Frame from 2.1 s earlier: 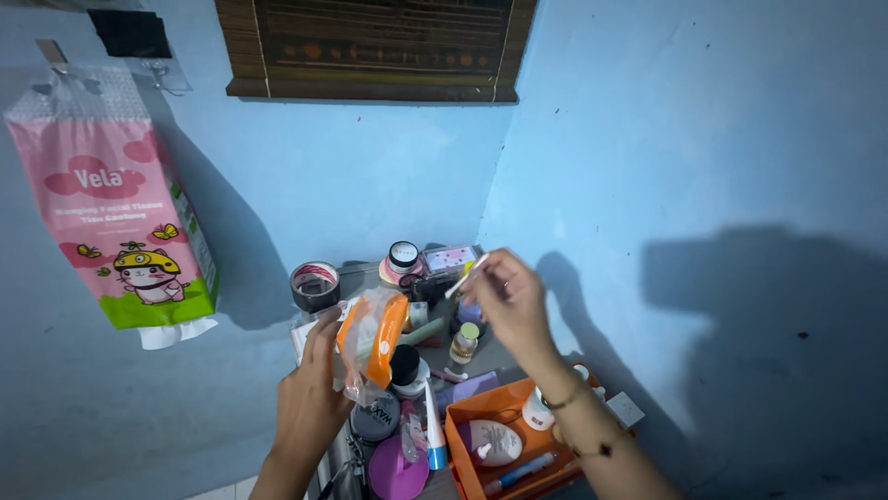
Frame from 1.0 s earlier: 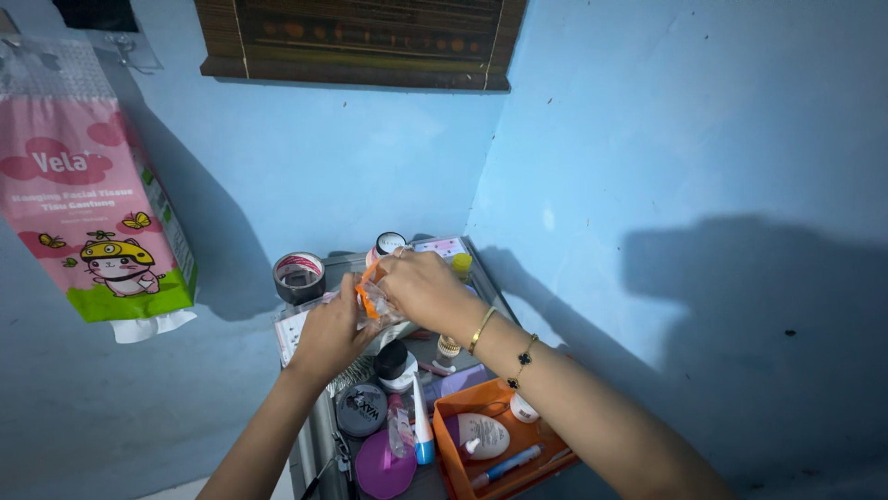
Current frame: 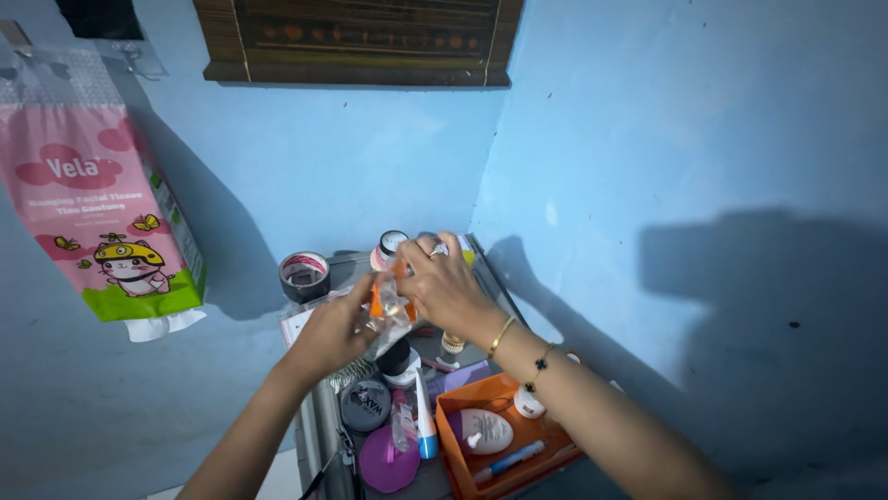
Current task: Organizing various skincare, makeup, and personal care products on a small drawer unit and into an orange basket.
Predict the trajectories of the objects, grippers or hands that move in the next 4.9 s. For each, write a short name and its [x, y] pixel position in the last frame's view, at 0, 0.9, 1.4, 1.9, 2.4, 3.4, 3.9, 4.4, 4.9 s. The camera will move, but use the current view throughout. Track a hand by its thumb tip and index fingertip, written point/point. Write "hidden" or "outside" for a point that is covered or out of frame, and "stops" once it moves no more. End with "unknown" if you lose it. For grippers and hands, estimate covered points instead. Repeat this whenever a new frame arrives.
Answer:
orange and clear plastic bag: [391, 306] [420, 260] [453, 246] [448, 264] [447, 272] [433, 295] [427, 323] [425, 336] [407, 312]
white cotton swab: hidden [437, 248] [473, 236] [469, 249] [476, 258] hidden hidden hidden hidden
mint green hairbrush: [355, 369] [370, 341] [371, 328] [351, 292] [302, 312] stops
crumpled white tissue: hidden hidden [343, 370] [343, 370] [354, 360] [343, 312] [417, 274] [414, 302] hidden
left hand: [381, 331]/[376, 275] [345, 363]/[338, 331] [344, 337]/[330, 316] [323, 300]/[305, 286] [351, 376]/[358, 338] [328, 308]/[324, 307] [407, 275]/[401, 262] [403, 300]/[396, 283] [389, 294]/[378, 273]
right hand: [407, 290]/[402, 289] [453, 254]/[428, 241] [490, 239]/[470, 230] [482, 253]/[463, 247] [483, 262]/[476, 268] [470, 288]/[462, 287] [436, 305]/[437, 304] [435, 325]/[426, 303] [411, 326]/[403, 281]

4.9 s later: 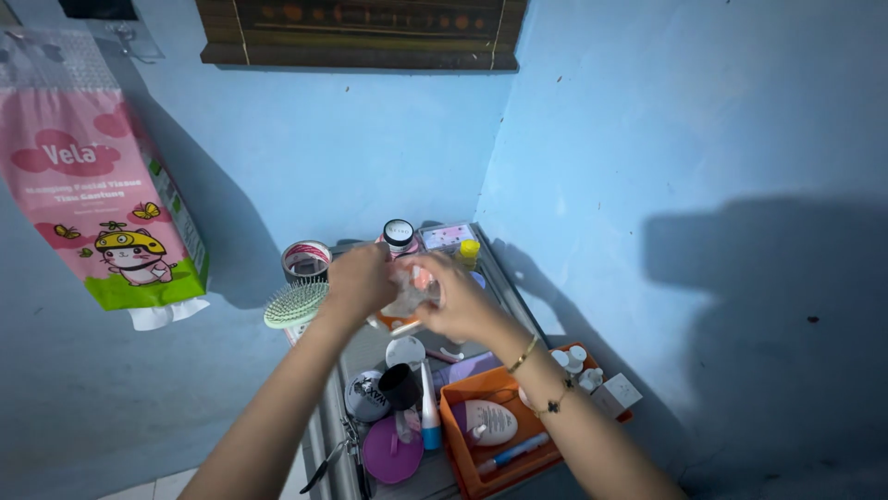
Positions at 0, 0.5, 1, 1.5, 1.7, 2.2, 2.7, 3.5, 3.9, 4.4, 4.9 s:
orange and clear plastic bag: [408, 300] [380, 283] [361, 283] [364, 295] [376, 314] [380, 301] [333, 248] [333, 219] [357, 228] stops
black plastic cap: [400, 386] [400, 386] [397, 374] [387, 285] [387, 296] hidden hidden hidden hidden hidden hidden
left hand: [391, 282]/[380, 261] [383, 319]/[362, 280] [362, 324]/[340, 281] [385, 329]/[364, 281] [391, 336]/[377, 278] [392, 322]/[382, 280] [300, 230]/[303, 241] [349, 221]/[307, 217] [364, 247]/[304, 226] [421, 357]/[416, 332] [493, 289]/[463, 255]
right hand: [412, 313]/[404, 269] [421, 275]/[425, 245] [397, 397]/[405, 361] [393, 307]/[388, 266] [381, 309]/[386, 273] [386, 304]/[401, 311] [437, 254]/[438, 239] [496, 311]/[488, 305] [511, 318]/[506, 315] [580, 380]/[577, 382] [563, 453]/[567, 467]

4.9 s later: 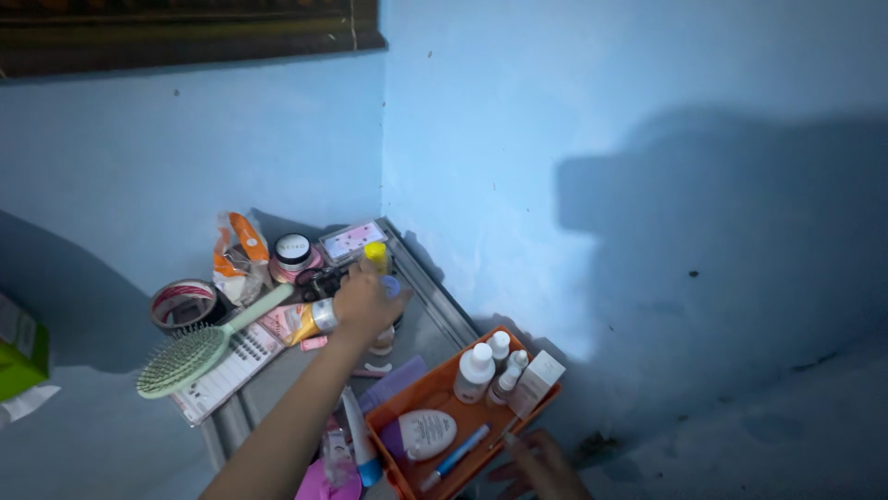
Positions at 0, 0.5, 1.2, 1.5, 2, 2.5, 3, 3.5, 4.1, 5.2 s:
white oval bottle with purple cap: [420, 435] [420, 435] [404, 433] [397, 433] [422, 409] [538, 379] [542, 403] [536, 407] [454, 411] [394, 418]
slim purple stick with white tip: hidden hidden hidden hidden hidden [447, 383] [446, 374] [432, 375] hidden [369, 423]
left hand: [408, 291]/[370, 262] [404, 317]/[370, 284] [402, 310]/[360, 283] [416, 436]/[401, 418] [405, 434]/[399, 424] [444, 393]/[443, 386] [449, 376]/[433, 374] [433, 385]/[426, 383] [380, 420]/[369, 416] [355, 377]/[352, 369]
right hand: [507, 435]/[513, 445] [491, 428]/[492, 434] [413, 447]/[402, 416] [410, 448]/[408, 427] [426, 432]/[427, 405] [547, 402]/[546, 367] [554, 424]/[550, 394] [547, 428]/[545, 398] [467, 426]/[461, 386] [415, 427]/[426, 393]

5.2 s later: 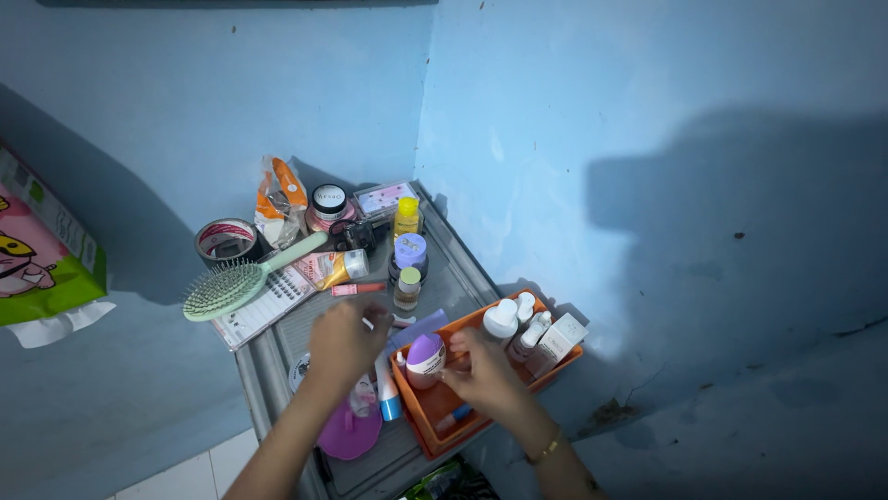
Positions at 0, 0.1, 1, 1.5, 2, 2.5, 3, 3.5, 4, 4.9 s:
white oval bottle with purple cap: [425, 360] [449, 356] stops
lavender squeeze tube: [418, 329] [418, 329] [419, 287] [505, 335] [523, 333] [513, 346] stops
pink cosmetic pen: [400, 320] [400, 320] [400, 320] [400, 320] [400, 320] [403, 331] [406, 314] [410, 293] [430, 317] [431, 286]
left hand: [388, 320]/[385, 314] [399, 307]/[396, 301] [415, 296]/[405, 288] [490, 348]/[477, 347] [509, 351]/[496, 346] [388, 320]/[392, 312] [385, 313]/[395, 302] [399, 312]/[396, 293] [419, 382]/[413, 338] [430, 354]/[418, 316]
right hand: [441, 372]/[452, 343] [449, 377]/[462, 345] [555, 373]/[553, 361] [595, 389]/[591, 378] [585, 396]/[582, 383] [515, 342]/[510, 331] [556, 372]/[552, 360] [517, 406]/[514, 407] [532, 387]/[516, 393] [507, 377]/[529, 346]

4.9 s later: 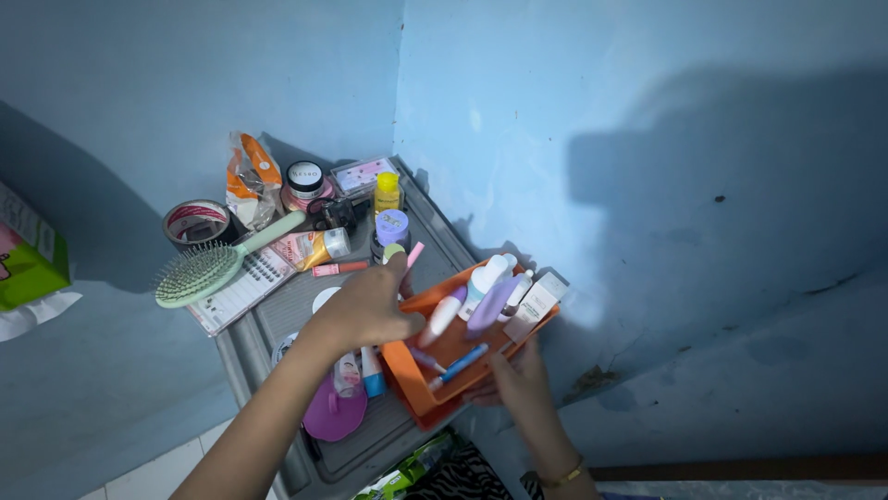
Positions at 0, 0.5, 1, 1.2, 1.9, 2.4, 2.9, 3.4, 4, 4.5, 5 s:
white oval bottle with purple cap: [443, 317] [443, 317] [443, 317] [444, 312] [446, 305] [450, 306] [437, 338] [417, 349] [399, 320] stops
pink cosmetic pen: [412, 258] [407, 267] [427, 267] [432, 271] [443, 280] [448, 277] [385, 253] [316, 280] [352, 265] [397, 270] [398, 276]
left hand: [413, 327]/[401, 291] [402, 332]/[399, 288] [426, 301]/[410, 280] [459, 330]/[442, 300] [437, 324]/[431, 293] [422, 310]/[429, 287] [391, 272]/[395, 269] [329, 291]/[343, 301] [380, 295]/[368, 281] [406, 316]/[390, 288] [405, 318]/[393, 285]
right hand: [491, 348]/[511, 318] [485, 351]/[517, 315] [505, 327]/[526, 321] [492, 314]/[496, 309] [490, 301]/[495, 296] [495, 302]/[514, 275] [497, 295]/[517, 271] [425, 351]/[431, 316] [420, 326]/[407, 305] [412, 329]/[423, 307] [417, 351]/[415, 343]

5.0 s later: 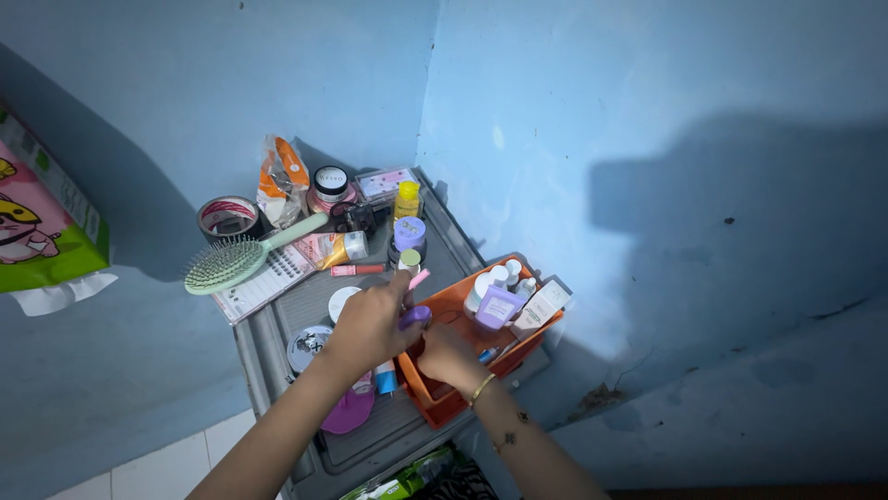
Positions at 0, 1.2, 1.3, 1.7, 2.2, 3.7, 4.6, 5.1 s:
pink cosmetic pen: [416, 281] [401, 277] [362, 273] [362, 289] [370, 244] [467, 244] [423, 270] [453, 345]
white tube with blue cap: [384, 375] [384, 375] [384, 375] [384, 375] [376, 335] [475, 317] [467, 307] [467, 307]
left hand: [421, 322]/[411, 289] [412, 329]/[400, 287] [382, 324]/[367, 286] [374, 331]/[352, 305] [366, 285]/[359, 260] [486, 270]/[466, 263] [425, 250]/[441, 259] [358, 291]/[372, 287]
right hand: [428, 357]/[427, 349] [425, 356]/[441, 319] [422, 357]/[432, 330] [421, 359]/[432, 333] [419, 359]/[430, 333] [416, 359]/[430, 351] [479, 312]/[483, 298] [481, 339]/[471, 332]

